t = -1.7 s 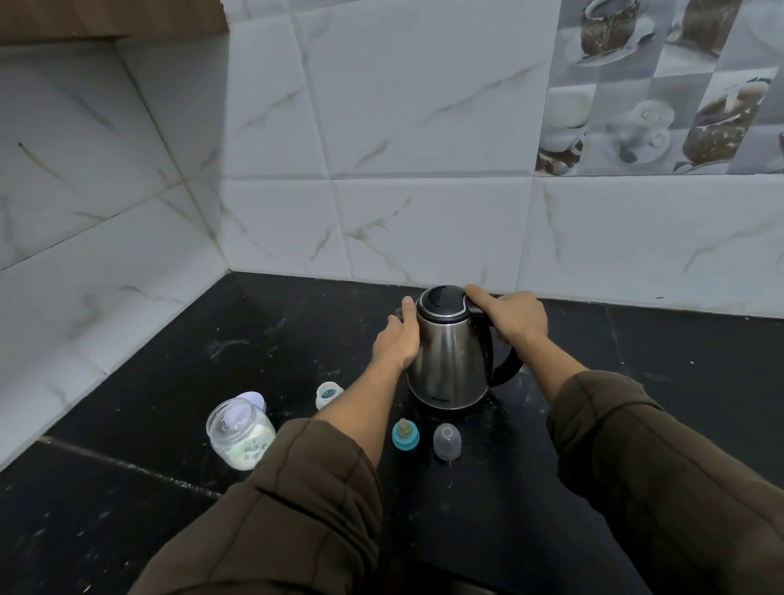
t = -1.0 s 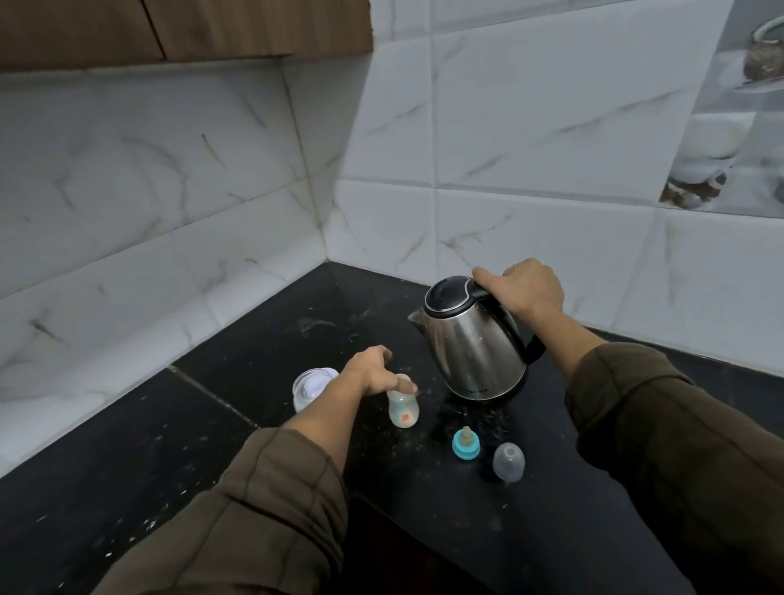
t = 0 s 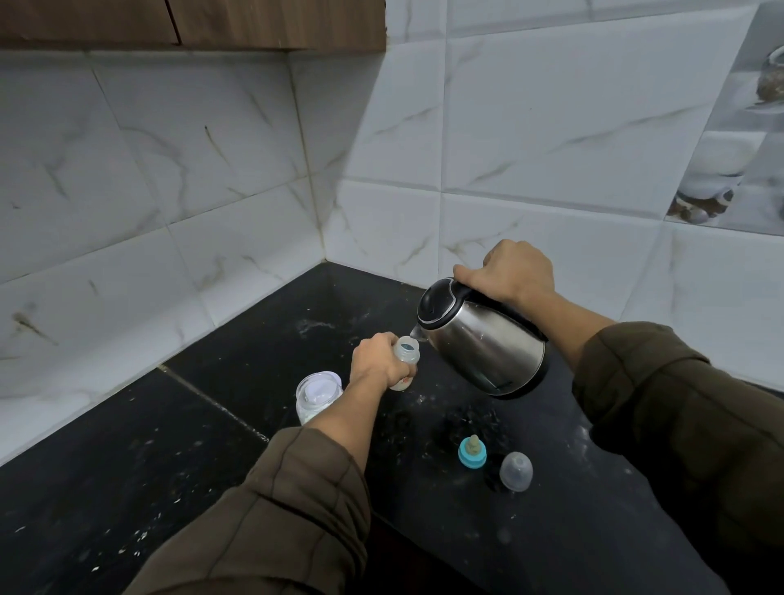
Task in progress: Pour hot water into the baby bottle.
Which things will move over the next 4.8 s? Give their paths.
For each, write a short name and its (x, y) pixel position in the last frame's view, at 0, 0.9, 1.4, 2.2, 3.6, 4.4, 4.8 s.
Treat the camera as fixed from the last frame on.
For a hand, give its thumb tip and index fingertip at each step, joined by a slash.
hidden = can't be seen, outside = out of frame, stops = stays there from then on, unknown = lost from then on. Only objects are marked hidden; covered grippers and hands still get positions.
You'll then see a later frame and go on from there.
clear baby bottle: (403, 364) (393, 352) (398, 358) (406, 362) (410, 365) stops
right hand: (458, 269)/(493, 286) (438, 261)/(474, 271) (437, 264)/(475, 271) (442, 269)/(480, 274) (447, 273)/(486, 279) stops

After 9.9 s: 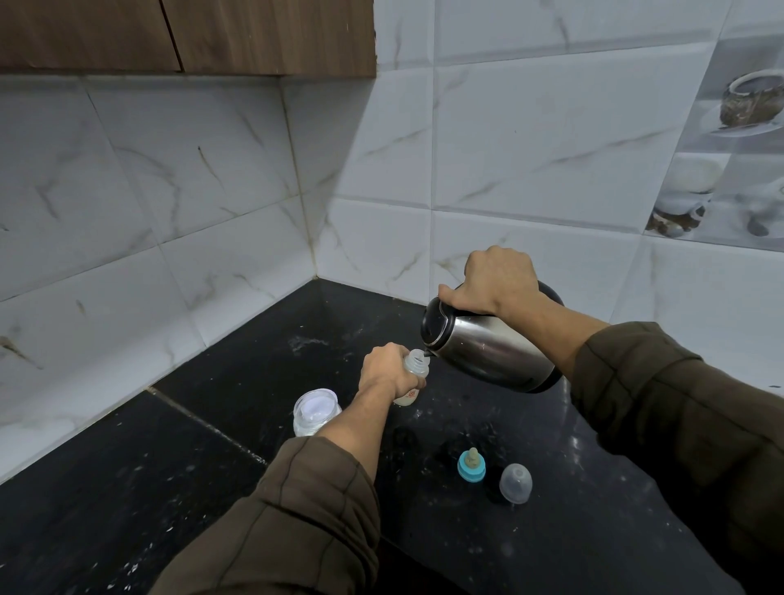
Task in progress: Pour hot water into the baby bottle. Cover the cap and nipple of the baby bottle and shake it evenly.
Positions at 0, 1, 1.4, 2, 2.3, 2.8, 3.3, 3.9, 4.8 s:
stainless steel electric kettle: (492, 343) (495, 342) (498, 341) (510, 352) (505, 364) (499, 371) (501, 374) (501, 364) (501, 364)
clear baby bottle: (412, 377) (413, 377) (416, 376) (428, 367) (431, 375) (436, 380) (437, 382) (416, 384) (406, 420)
bottle nipple with teal ring: (472, 465) (472, 465) (472, 465) (472, 465) (472, 465) (472, 465) (472, 465) (472, 465) (441, 424)
left hand: (423, 385)/(412, 361) (427, 384)/(414, 361) (429, 383)/(417, 360) (438, 369)/(424, 353) (442, 377)/(425, 360) (448, 382)/(432, 367) (448, 385)/(430, 367) (427, 385)/(410, 370) (418, 423)/(401, 405)
right hand: (443, 284)/(482, 288) (445, 282)/(484, 286) (449, 282)/(488, 286) (501, 288)/(539, 304) (518, 304)/(550, 325) (531, 317)/(552, 340) (544, 320)/(553, 347) (440, 364)/(447, 363) (445, 428)/(438, 407)

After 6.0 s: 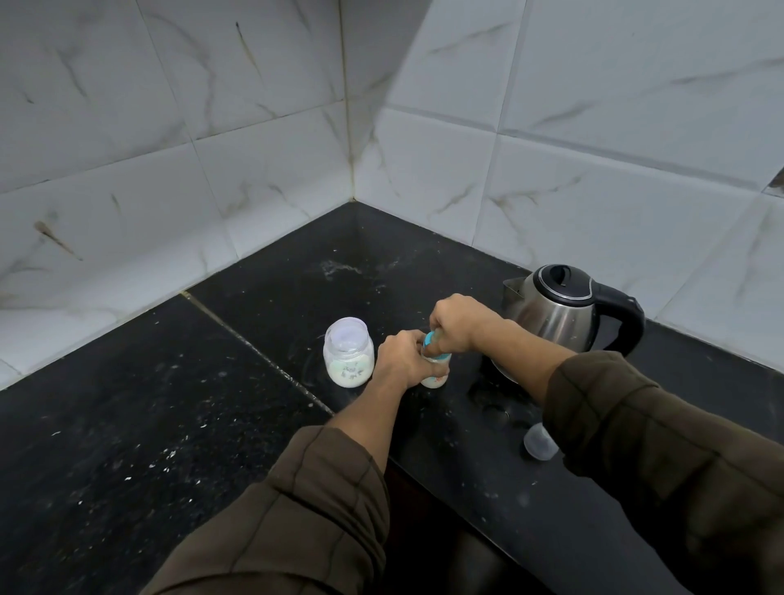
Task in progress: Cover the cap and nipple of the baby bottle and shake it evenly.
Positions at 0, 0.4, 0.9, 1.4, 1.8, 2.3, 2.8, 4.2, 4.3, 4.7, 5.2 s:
bottle nipple with teal ring: (432, 343) (435, 344) (434, 342) (436, 344) (433, 342) (433, 343) (433, 344) (424, 341) (427, 341) (438, 343) (450, 347)
right hand: (424, 350)/(444, 341) (423, 351)/(438, 333) (436, 352)/(436, 334) (419, 350)/(451, 332) (428, 351)/(447, 339) (434, 353)/(438, 337) (431, 354)/(438, 336) (427, 344)/(439, 339) (424, 340)/(439, 341) (429, 353)/(455, 345) (499, 385)/(516, 362)

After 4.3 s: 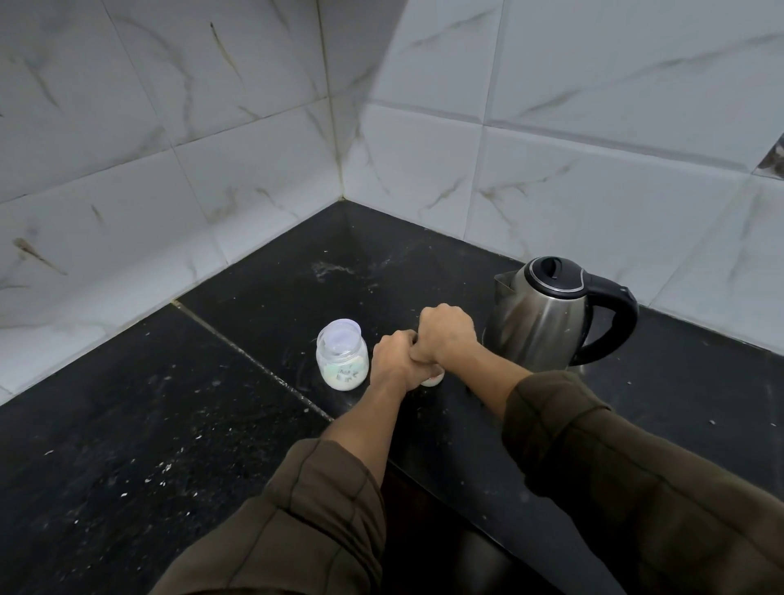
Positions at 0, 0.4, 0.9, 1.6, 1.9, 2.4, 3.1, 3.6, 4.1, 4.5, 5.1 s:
clear baby bottle: (432, 374) (433, 368) (440, 372) (469, 388) (457, 382) (430, 376) (431, 376) (435, 348) (434, 296) (437, 186) (418, 210)
bottle nipple with teal ring: (420, 341) (431, 342) (444, 345) (475, 360) (462, 355) (430, 353) (429, 355) (434, 321) (432, 258) (476, 155) (432, 152)
clear dome bottle cap: (539, 436) (539, 436) (539, 436) (537, 434) (502, 357) (430, 338) (428, 341) (432, 304) (426, 241) (495, 142) (438, 130)
left hand: (440, 368)/(425, 361) (440, 366)/(425, 357) (450, 375)/(437, 358) (481, 392)/(464, 370) (468, 385)/(450, 361) (441, 374)/(422, 361) (439, 375)/(421, 360) (450, 346)/(427, 334) (426, 244)/(412, 287) (395, 251)/(399, 271) (409, 249)/(402, 254)
right hand: (417, 339)/(432, 340) (423, 353)/(449, 343) (495, 382)/(511, 357) (532, 438)/(540, 413) (490, 344)/(506, 342) (426, 346)/(430, 334) (423, 350)/(425, 330) (443, 356)/(443, 273) (409, 294)/(427, 209) (432, 161)/(478, 131) (420, 167)/(438, 126)

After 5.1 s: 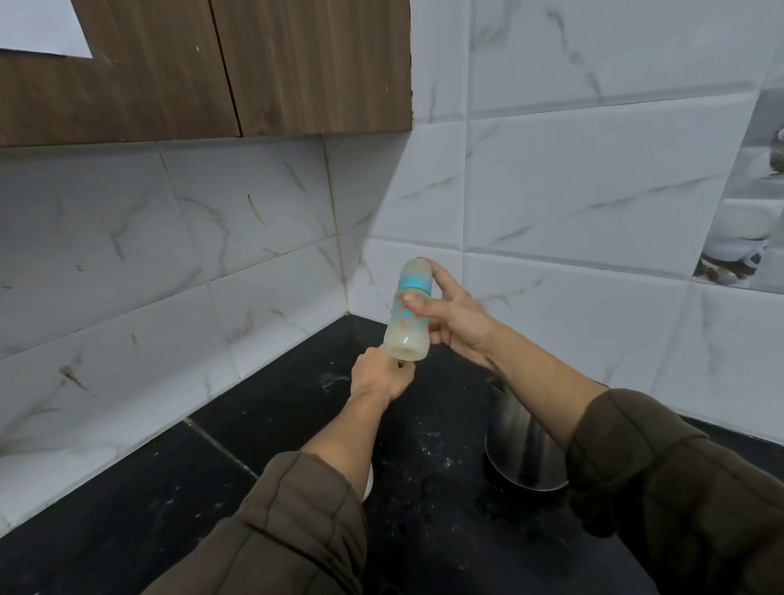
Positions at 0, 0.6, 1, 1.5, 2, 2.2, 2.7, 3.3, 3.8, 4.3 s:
clear baby bottle: (408, 328) (426, 288) (419, 297) (431, 275) (430, 280) (414, 321) (419, 314) (434, 293) (426, 313) (430, 309)
bottle nipple with teal ring: (415, 283) (451, 255) (437, 257) (464, 250) (467, 256) (422, 274) (430, 274) (465, 267) (436, 271) (444, 268)
clear dome bottle cap: (418, 269) (460, 243) (443, 243) (477, 243) (478, 251) (424, 259) (433, 261) (473, 260) (439, 258) (450, 255)
left hand: (405, 359)/(399, 363) (400, 354)/(396, 349) (401, 350)/(396, 347) (402, 351)/(397, 344) (404, 353)/(400, 348) (402, 354)/(396, 358) (405, 352)/(398, 358) (400, 355)/(397, 352) stops
right hand: (406, 296)/(420, 263) (434, 261)/(465, 238) (428, 263)/(447, 240) (443, 249)/(464, 238) (439, 254)/(452, 248) (417, 283)/(422, 259) (421, 281)/(425, 264) (445, 265)/(450, 260) (431, 276)/(433, 262) (433, 277)/(445, 254)

